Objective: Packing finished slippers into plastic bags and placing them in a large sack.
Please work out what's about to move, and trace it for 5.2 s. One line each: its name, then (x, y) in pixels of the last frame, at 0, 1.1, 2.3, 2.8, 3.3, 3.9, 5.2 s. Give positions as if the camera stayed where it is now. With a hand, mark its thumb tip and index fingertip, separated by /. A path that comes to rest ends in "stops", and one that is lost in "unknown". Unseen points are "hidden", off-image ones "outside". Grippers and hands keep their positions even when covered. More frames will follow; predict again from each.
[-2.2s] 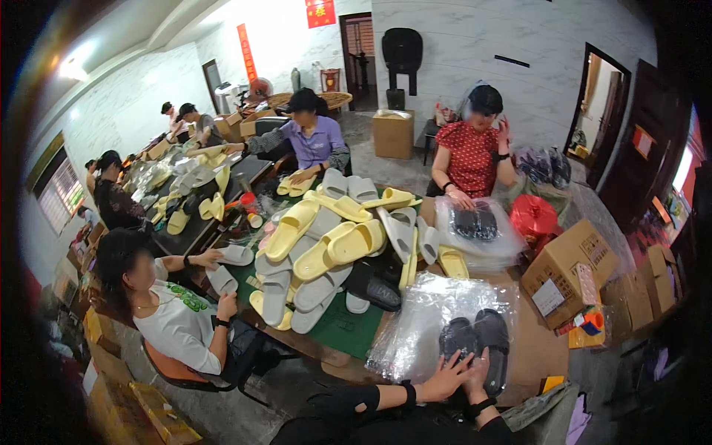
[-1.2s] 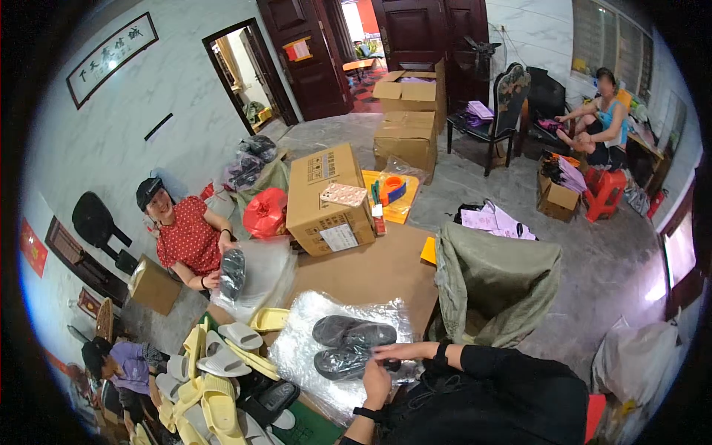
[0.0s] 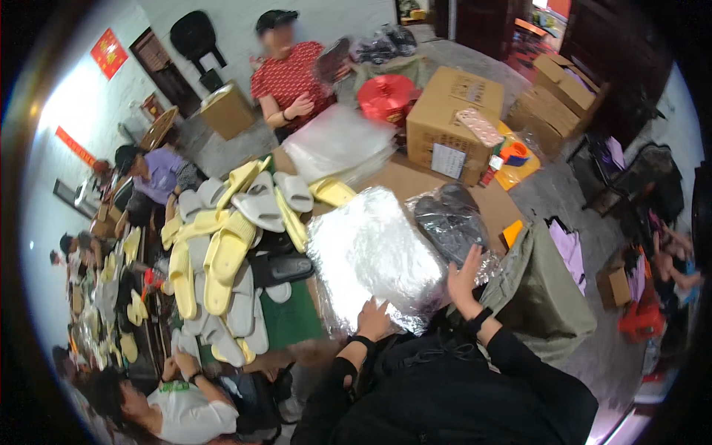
pair of yellow slippers: (230, 247) (236, 243) (346, 211) (358, 223) (383, 244) (381, 244) (377, 239)
clear plastic bag: (376, 256) (376, 256) (376, 256) (376, 256) (376, 256) (362, 265) (357, 275)
left hand: (388, 315)/(386, 300) (236, 263)/(221, 277) (339, 267)/(333, 250) (374, 275)/(371, 262) (397, 280)/(392, 277) (387, 313)/(389, 296) (402, 319)/(405, 306)
right hand: (454, 263)/(469, 246) (399, 319)/(386, 305) (397, 327)/(387, 313) (395, 326)/(384, 305) (395, 322)/(387, 304) (392, 291)/(390, 282) (376, 249)/(379, 241)

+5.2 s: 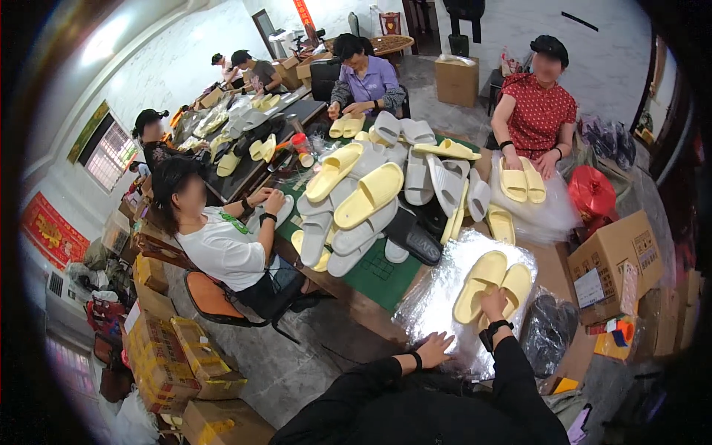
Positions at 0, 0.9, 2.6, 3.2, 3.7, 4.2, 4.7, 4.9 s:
pair of yellow slippers: (492, 289) (491, 369) (494, 346) (495, 332) (497, 303) (475, 316) (553, 299) (573, 285)
clear plastic bag: (462, 300) (465, 290) (475, 294) (480, 300) (485, 305) (477, 312) (551, 312) (569, 295)
left hand: (443, 358)/(455, 352) (456, 342)/(468, 323) (471, 312)/(471, 309) (472, 340)/(484, 334) (496, 379)/(504, 377) (501, 344)/(502, 341) (490, 330)/(498, 323) (464, 337)/(474, 327)
right hand: (483, 294)/(491, 291) (495, 378)/(494, 363) (488, 358)/(492, 350) (482, 345)/(489, 340) (493, 306)/(501, 304) (465, 372)/(471, 343) (559, 291)/(556, 287) (553, 287)/(554, 284)

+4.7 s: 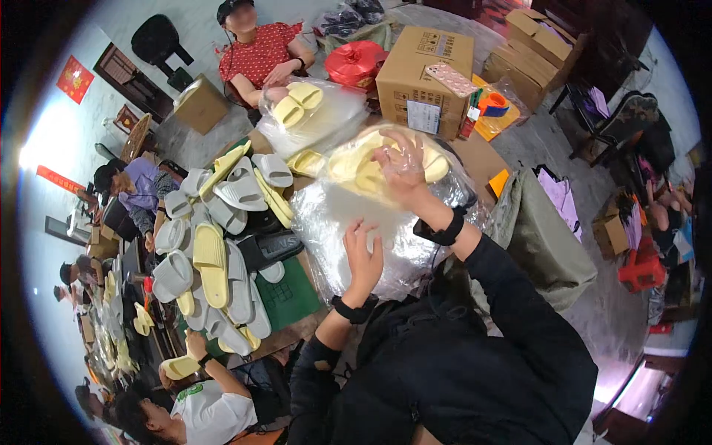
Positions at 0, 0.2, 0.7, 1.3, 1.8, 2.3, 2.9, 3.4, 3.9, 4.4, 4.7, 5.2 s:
pair of yellow slippers: (384, 165) (395, 135) (406, 165) stops
pair of gray slippers: (172, 270) (172, 270) (172, 270) (172, 270) (172, 270) (173, 274) (169, 263) (311, 239) (366, 244) (367, 241) (377, 237) (367, 227)
clear plastic bag: (389, 176) (398, 144) (411, 169) stops
left hand: (378, 238)/(375, 228) (380, 259)/(377, 246) (376, 290)/(378, 273) (374, 287)/(369, 274) (283, 269)/(268, 264) (182, 275)/(169, 289) (165, 248)/(164, 251) (321, 236)/(312, 235) (364, 250)/(340, 239) (376, 243)/(349, 225) (394, 234)/(376, 218) (368, 222)/(373, 222)
right hand: (377, 155)/(375, 156) (379, 156)/(379, 153) (398, 223)/(421, 195) (394, 285)/(377, 272) (393, 289)/(378, 277) (394, 287)/(376, 268) (401, 285)/(381, 263) (398, 287)/(380, 265) (403, 285)/(381, 271) (416, 273)/(411, 263) (420, 279)/(414, 269) (413, 256)/(410, 244)

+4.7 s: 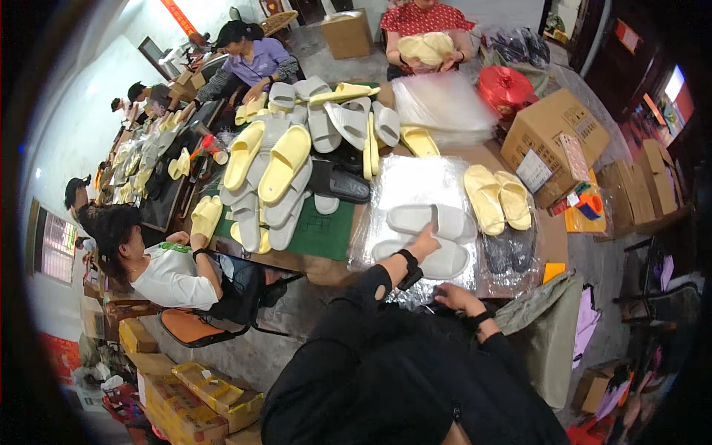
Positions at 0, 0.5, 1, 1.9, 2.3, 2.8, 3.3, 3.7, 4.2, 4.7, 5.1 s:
pair of gray slippers: (426, 238) (425, 224) (434, 241) (433, 234) (447, 276) (441, 285) (453, 258) (440, 260) (438, 277) (425, 270) (436, 270)
left hand: (442, 246)/(437, 222) (429, 221)/(433, 223) (430, 240)/(436, 241) (401, 297)/(415, 286) (410, 288)/(420, 272) (407, 244)/(406, 234) (396, 221)/(408, 206) (399, 229)/(387, 209) (391, 224)/(396, 220) (389, 223)/(386, 211) (410, 254)/(392, 232)
right hand: (436, 297)/(437, 286) (445, 274)/(449, 263) (470, 233)/(471, 215) (427, 245)/(433, 239) (459, 277)/(453, 276) (456, 284)/(450, 285) (454, 265)/(452, 258) (439, 265)/(438, 260) (442, 277)/(440, 271) (444, 265)/(441, 262) (448, 267)/(441, 267)

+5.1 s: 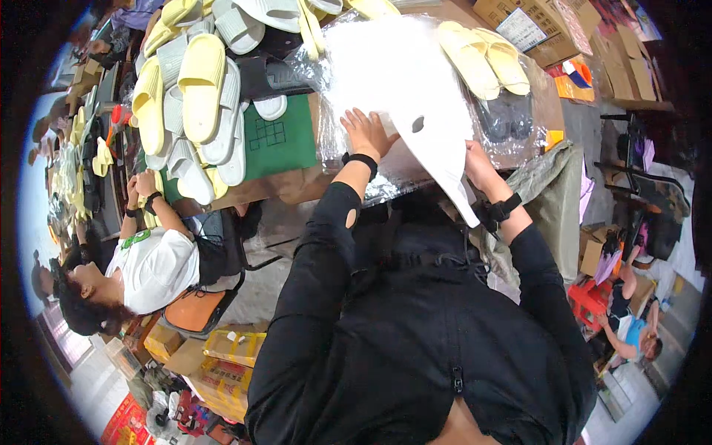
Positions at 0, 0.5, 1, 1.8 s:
pair of gray slippers: (436, 150) (442, 149) (418, 158) (420, 152)
left hand: (397, 133)/(369, 111) (378, 126)/(375, 120) (364, 119)/(357, 115) (363, 128)/(360, 127)
right hand: (450, 144)/(441, 145) (460, 148)/(450, 147) (439, 151)/(431, 142) (434, 145)/(429, 141)

